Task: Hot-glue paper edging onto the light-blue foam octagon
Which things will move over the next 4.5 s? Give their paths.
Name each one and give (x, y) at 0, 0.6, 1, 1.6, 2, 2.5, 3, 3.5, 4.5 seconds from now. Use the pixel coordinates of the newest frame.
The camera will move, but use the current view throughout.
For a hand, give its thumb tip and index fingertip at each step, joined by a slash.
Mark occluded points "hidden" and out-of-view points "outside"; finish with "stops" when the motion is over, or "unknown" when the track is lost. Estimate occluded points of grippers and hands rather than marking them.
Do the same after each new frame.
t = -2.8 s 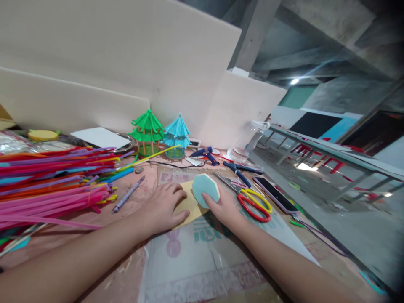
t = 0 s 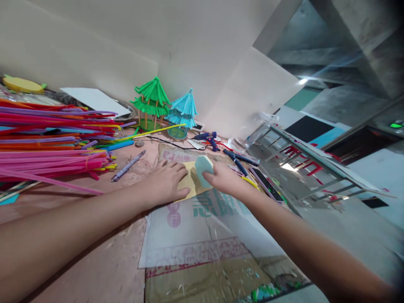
light-blue foam octagon: (205, 171) (210, 168) (209, 171) (220, 165) (206, 169) (204, 165) (201, 162) (212, 159) (214, 159)
left hand: (190, 188)/(187, 176) (188, 174)/(189, 172) (193, 172)/(192, 177) (193, 181)/(193, 177) (193, 192)/(193, 182) stops
right hand: (203, 172)/(199, 169) (213, 165)/(214, 175) (212, 169)/(210, 175) (216, 165)/(213, 164) (201, 174)/(201, 177) (200, 171)/(200, 174) (198, 170)/(197, 171) (204, 161)/(206, 166) (214, 162)/(213, 168)

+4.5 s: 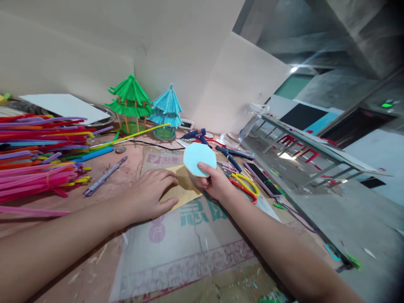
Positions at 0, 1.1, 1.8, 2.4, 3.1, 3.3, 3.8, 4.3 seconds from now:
light-blue foam octagon: (199, 160) (194, 173) (188, 160) (194, 170) (188, 174) (187, 174) (190, 170) (192, 169)
left hand: (176, 200)/(178, 186) (178, 199)/(177, 187) (177, 200)/(179, 186) (176, 176)/(176, 183) (176, 175)/(166, 188) (166, 164)/(165, 181) (174, 171)/(169, 183) (163, 160)/(168, 161)
right hand: (198, 164)/(200, 170) (188, 178)/(187, 177) (185, 166)/(190, 166) (191, 178)/(190, 180) (197, 176)/(197, 177) (195, 180)/(192, 178) (197, 177)/(196, 182) (200, 176)/(197, 179)

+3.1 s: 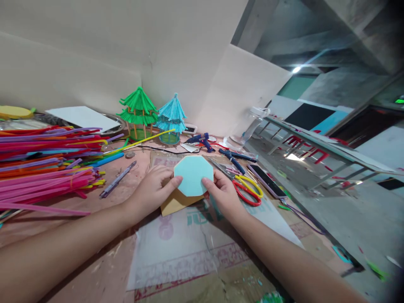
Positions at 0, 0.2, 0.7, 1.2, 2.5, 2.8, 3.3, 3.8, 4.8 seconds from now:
light-blue foam octagon: (193, 176) (192, 177) (195, 173) (197, 171) (193, 169) (193, 170) (204, 169) (195, 177) (194, 179)
left hand: (183, 177)/(173, 190) (173, 167)/(172, 183) (180, 173)/(176, 185) (170, 164)/(174, 164) (185, 201)/(183, 192) (185, 202)/(183, 193) (184, 185)/(184, 188) (180, 176)/(180, 189) (185, 180)/(181, 193)
right hand: (201, 178)/(201, 179) (200, 181)/(196, 180) (202, 179)/(200, 184) (204, 178)/(202, 181) (194, 176)/(192, 171) (192, 175)/(190, 165) (207, 170)/(206, 179) (204, 172)/(200, 180) (202, 173)/(200, 183)

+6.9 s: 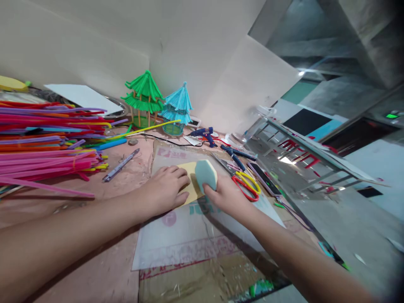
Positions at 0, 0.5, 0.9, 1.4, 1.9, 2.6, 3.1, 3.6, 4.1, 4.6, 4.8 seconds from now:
light-blue foam octagon: (206, 177) (200, 165) (213, 161) (204, 167) (199, 167) (202, 180) (204, 176) (200, 174) (206, 168) stops
left hand: (188, 192)/(186, 188) (187, 192)/(188, 187) (187, 173)/(186, 179) (192, 172)/(183, 184) (184, 162)/(185, 164) (195, 164)/(191, 171) (191, 159)/(191, 157) (190, 159)/(185, 176) (193, 171)/(184, 184) (193, 168)/(190, 177) (190, 167)/(187, 176)
right hand: (200, 177)/(196, 174) (199, 173)/(198, 170) (215, 163)/(214, 175) (206, 174)/(203, 181) (212, 168)/(207, 175) (200, 184)/(199, 177) (205, 179)/(201, 176) (210, 173)/(204, 172) (214, 170)/(206, 170) stops

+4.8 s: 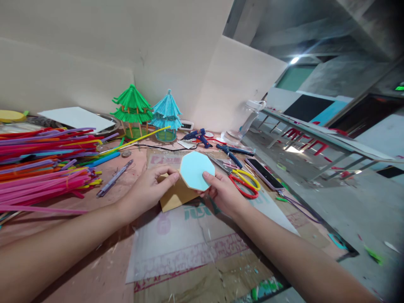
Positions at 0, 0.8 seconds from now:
light-blue foam octagon: (197, 172) (189, 165)
right hand: (202, 172)/(197, 175) (216, 164)/(215, 156)

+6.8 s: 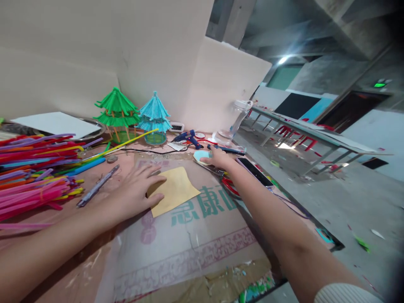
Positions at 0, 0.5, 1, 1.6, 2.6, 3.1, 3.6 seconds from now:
light-blue foam octagon: (202, 157) (196, 155) (197, 158) (199, 165) (196, 174) (191, 181) (182, 178)
left hand: (163, 194)/(166, 179) (162, 195)/(168, 184) (162, 195)/(168, 183) (169, 200)/(171, 186) (169, 200)/(174, 189) stops

